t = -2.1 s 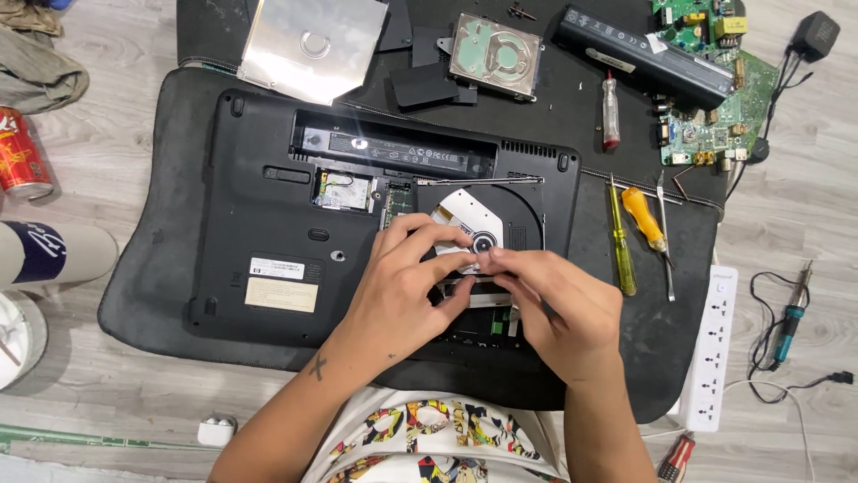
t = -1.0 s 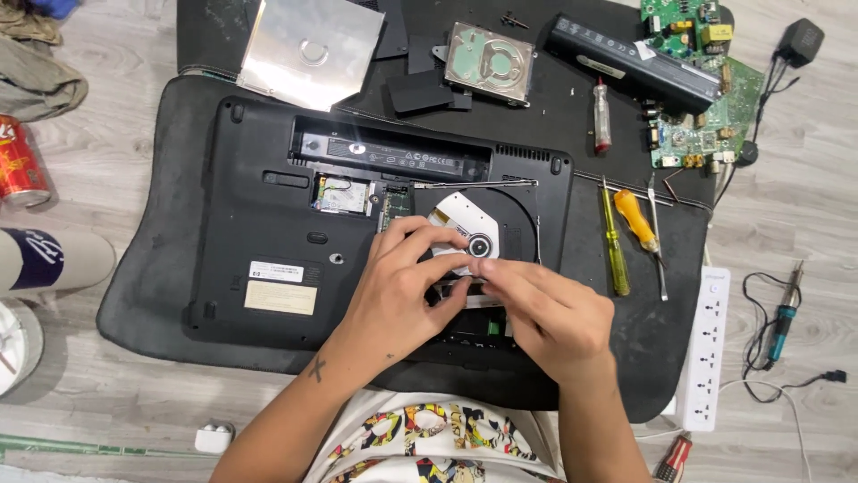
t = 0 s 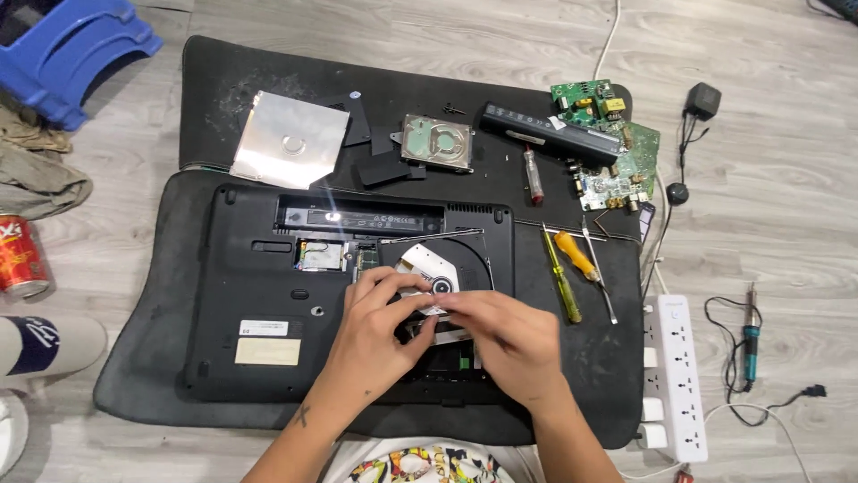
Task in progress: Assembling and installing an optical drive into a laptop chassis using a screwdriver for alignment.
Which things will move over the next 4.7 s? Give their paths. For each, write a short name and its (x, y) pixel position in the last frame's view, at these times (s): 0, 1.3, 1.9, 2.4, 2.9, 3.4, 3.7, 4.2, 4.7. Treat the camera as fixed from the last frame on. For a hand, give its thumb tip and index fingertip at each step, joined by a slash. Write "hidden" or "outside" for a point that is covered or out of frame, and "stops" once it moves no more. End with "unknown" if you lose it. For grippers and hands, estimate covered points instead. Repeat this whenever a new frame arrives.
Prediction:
silver metal optical drive cover with label: (291, 142) (238, 70) (490, 288) (500, 270) (430, 279) (416, 276) (415, 275) (427, 273) (442, 278)
optical drive body with spindle: (437, 283) (438, 287) (438, 287) (420, 283) hidden hidden hidden hidden hidden
left hand: (433, 317)/(438, 300) (234, 89)/(228, 99) (431, 316)/(421, 319) (398, 346)/(414, 236) (390, 359)/(365, 258) (385, 333)/(369, 266) (388, 337)/(367, 265) (391, 278)/(373, 251) (401, 275)/(393, 269)
right hand: (454, 314)/(444, 301) (559, 244)/(558, 226) (535, 285)/(544, 228) (519, 226)/(506, 196) (409, 256)/(402, 227) (401, 244)/(397, 220) (406, 249)/(398, 222) (465, 329)/(452, 244) (479, 317)/(475, 247)

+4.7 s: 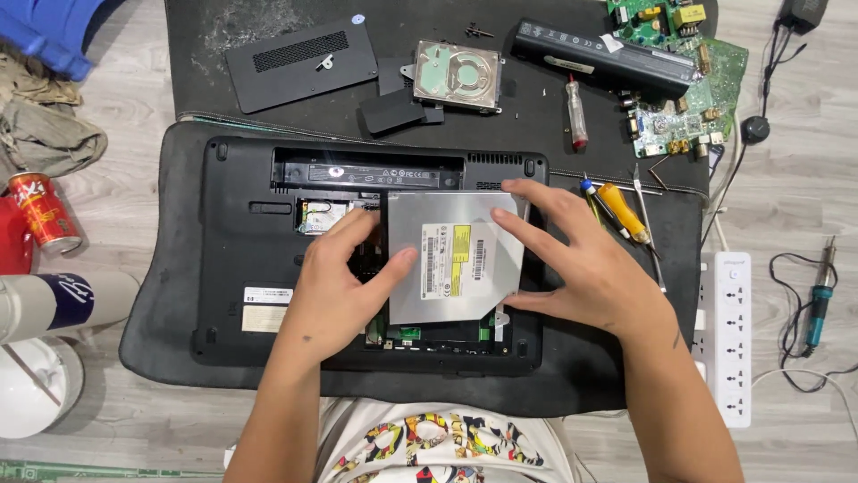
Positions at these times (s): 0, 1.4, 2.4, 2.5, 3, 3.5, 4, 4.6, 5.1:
silver metal optical drive cover with label: (453, 256) (493, 286) (498, 296) (498, 296) (453, 251) (483, 280) (488, 280) (463, 281) (486, 311)
optical drive body with spindle: hidden (492, 291) (500, 303) (499, 303) (448, 228) (481, 270) (487, 269) (462, 269) (478, 280)
left hand: (409, 248)/(402, 238) (454, 299)/(469, 284) (462, 310)/(472, 295) (467, 320)/(475, 297) (395, 260)/(386, 238) (433, 282)/(406, 259) (454, 285)/(471, 278) (419, 287)/(410, 269) (460, 305)/(469, 299)
right hand: (500, 293)/(497, 214) (555, 303)/(531, 271) (587, 322)/(544, 280) (587, 324)/(544, 282) (535, 289)/(561, 177) (502, 289)/(515, 245) (493, 287)/(539, 270) (504, 294)/(516, 262) (525, 327)/(525, 294)

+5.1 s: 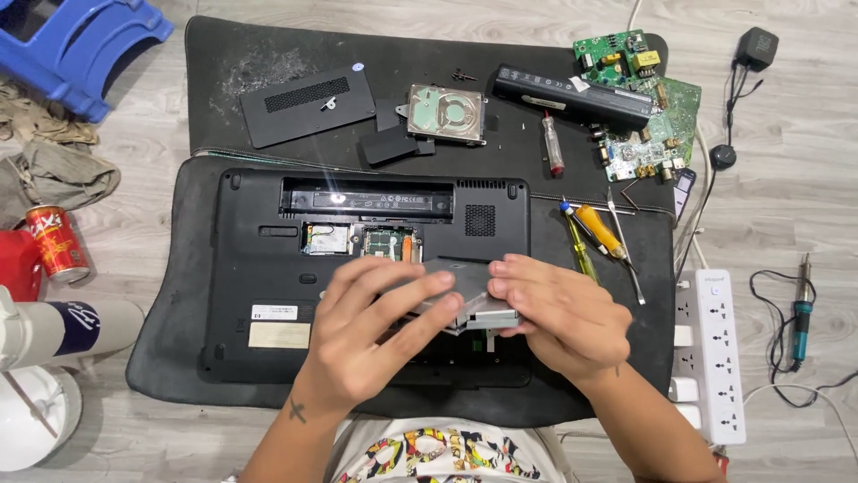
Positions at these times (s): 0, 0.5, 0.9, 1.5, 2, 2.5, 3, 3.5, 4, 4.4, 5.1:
silver metal optical drive cover with label: (472, 311) (464, 298) (465, 309) (495, 309) (496, 317) (501, 317) (498, 322) (490, 332) (477, 330) stops
optical drive body with spindle: (466, 288) (464, 284) (466, 293) (486, 297) (481, 299) (488, 303) (487, 312) (482, 308) (472, 309) (469, 305) (447, 289)
left hand: (449, 306)/(456, 299) (416, 290)/(423, 286) (410, 302)/(397, 290) (469, 305)/(479, 300) (461, 315)/(473, 307) (464, 299)/(485, 294) (470, 300)/(479, 299) (458, 308)/(470, 319) (457, 313)/(457, 309) (442, 300)/(460, 309) (452, 307)/(472, 313)
right hand: (507, 326)/(506, 297) (488, 321)/(536, 265) (491, 322)/(513, 298) (477, 317)/(492, 296) (475, 331)/(495, 303) (484, 332)/(509, 311) (485, 331)/(509, 319) (484, 342)/(508, 321) (485, 349)/(520, 336) (473, 354)/(490, 315) (475, 351)/(486, 317)

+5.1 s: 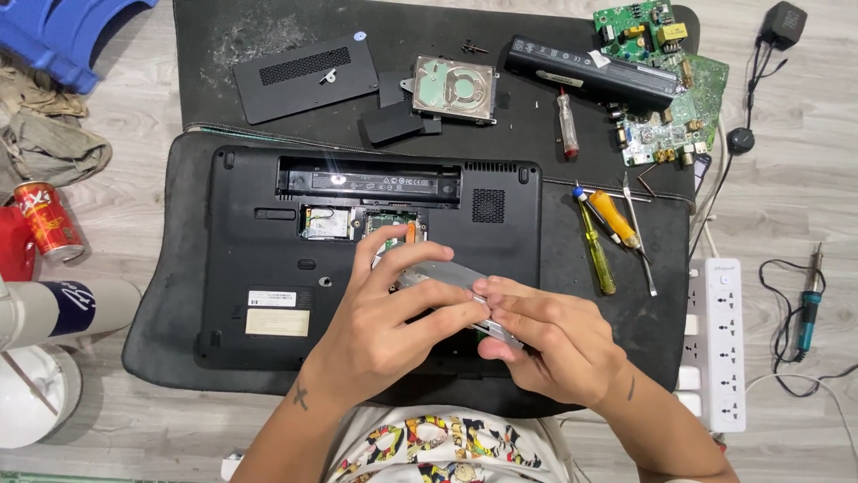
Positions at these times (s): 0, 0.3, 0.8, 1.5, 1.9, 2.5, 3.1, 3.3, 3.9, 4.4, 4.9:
silver metal optical drive cover with label: (491, 330) (479, 316) (465, 320) (446, 279) (489, 275) (510, 295) (483, 260) (475, 252) (482, 262) (483, 269) (475, 260)
optical drive body with spindle: (456, 282) (461, 284) (458, 306) (445, 271) (488, 264) (503, 285) (483, 250) (475, 242) (478, 257) (478, 264) (471, 255)
left hand: (462, 303)/(482, 308) (450, 291)/(466, 300) (462, 305)/(469, 300) (446, 285)/(427, 208) (439, 278)/(444, 262) (486, 290)/(499, 264) (470, 267)/(438, 246) (461, 258)/(437, 234) (446, 266)/(451, 269) (444, 267)/(460, 278) (447, 260)/(458, 268)
right hand: (484, 349)/(497, 312) (477, 353)/(491, 296) (463, 340)/(478, 286) (497, 302)/(500, 280) (559, 268)/(564, 263) (534, 298)/(534, 283) (532, 266)/(539, 259) (516, 257)/(518, 247) (687, 254)/(675, 241) (645, 252)/(654, 242) (655, 246)/(657, 241)

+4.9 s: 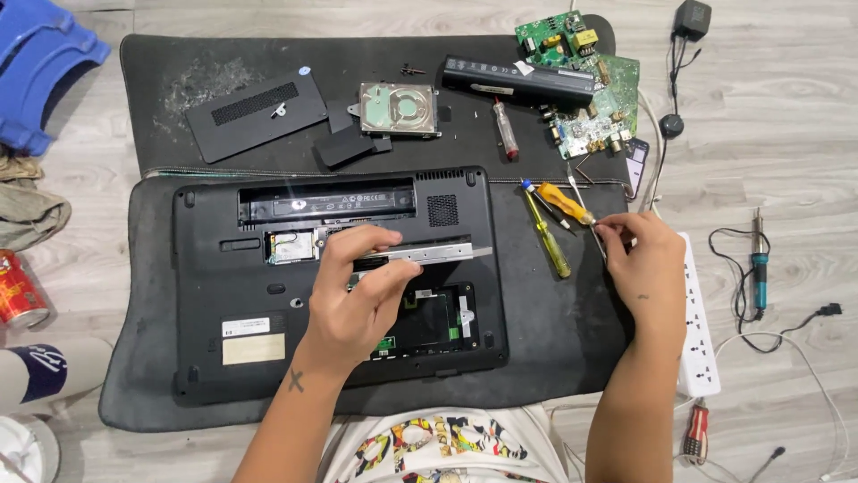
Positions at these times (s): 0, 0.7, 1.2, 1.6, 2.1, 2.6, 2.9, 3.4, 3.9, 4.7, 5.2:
silver metal optical drive cover with label: (432, 256) (432, 260) (427, 266) (420, 264) (425, 263) (425, 265) (424, 266) (418, 273) (426, 275) (419, 265) (412, 251)
optical drive body with spindle: (428, 252) (428, 256) (423, 262) (416, 260) (422, 259) (423, 262) (421, 262) (416, 268) (426, 270) (418, 258) (411, 246)
translucent yellow screwdriver: (548, 236) (548, 236) (548, 236) (554, 233) (634, 285) (507, 320) (492, 327) (472, 315) (440, 172) (514, 298) (486, 289)
left hand: (407, 261)/(417, 265) (401, 267)/(410, 268) (397, 269)/(409, 274) (399, 269)/(414, 274) (404, 266)/(402, 258) (410, 271)/(396, 252) (411, 271)/(394, 252) (412, 277)/(395, 256) (415, 281)/(393, 262) (414, 272)/(395, 256) (407, 259)/(392, 238)
right hand: (602, 227)/(603, 222) (620, 221)/(606, 199) (575, 232)/(579, 230) (558, 247)/(566, 242) (663, 314)/(690, 298) (543, 354)/(590, 368) (515, 362)/(554, 370) (482, 320)/(495, 309) (440, 171)/(432, 116) (545, 285)/(467, 288) (494, 293)/(507, 262)

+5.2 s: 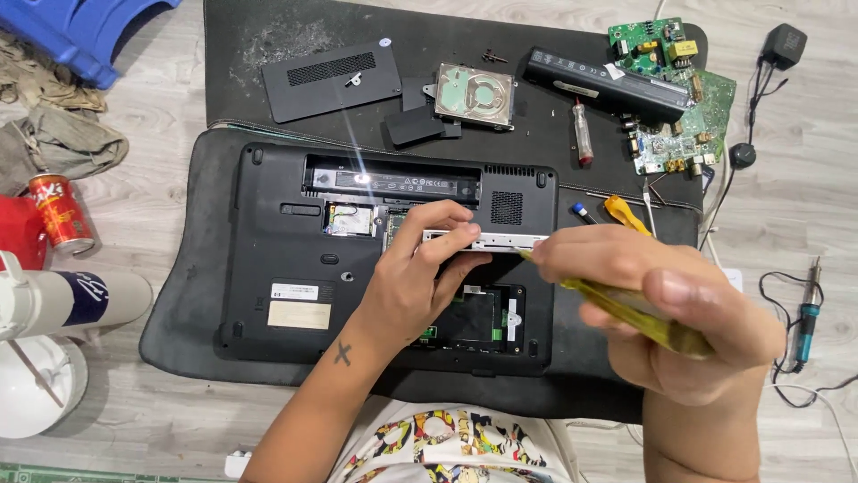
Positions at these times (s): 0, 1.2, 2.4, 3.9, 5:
silver metal optical drive cover with label: (488, 246) (501, 264) (506, 261) (504, 255) (510, 255)
optical drive body with spindle: (488, 240) (498, 259) (504, 255) (504, 250) (510, 249)
translucent yellow screwdriver: (623, 309) (597, 169) (776, 269) (575, 322) (625, 273)
left hand: (477, 253)/(475, 230) (471, 268)/(475, 269) (476, 266)/(485, 268) (481, 265)/(492, 257) (497, 262)/(491, 242)
right hand: (604, 310)/(668, 286) (596, 185)/(580, 100) (755, 285)/(810, 239) (552, 254)/(529, 256) (550, 244)/(553, 239)

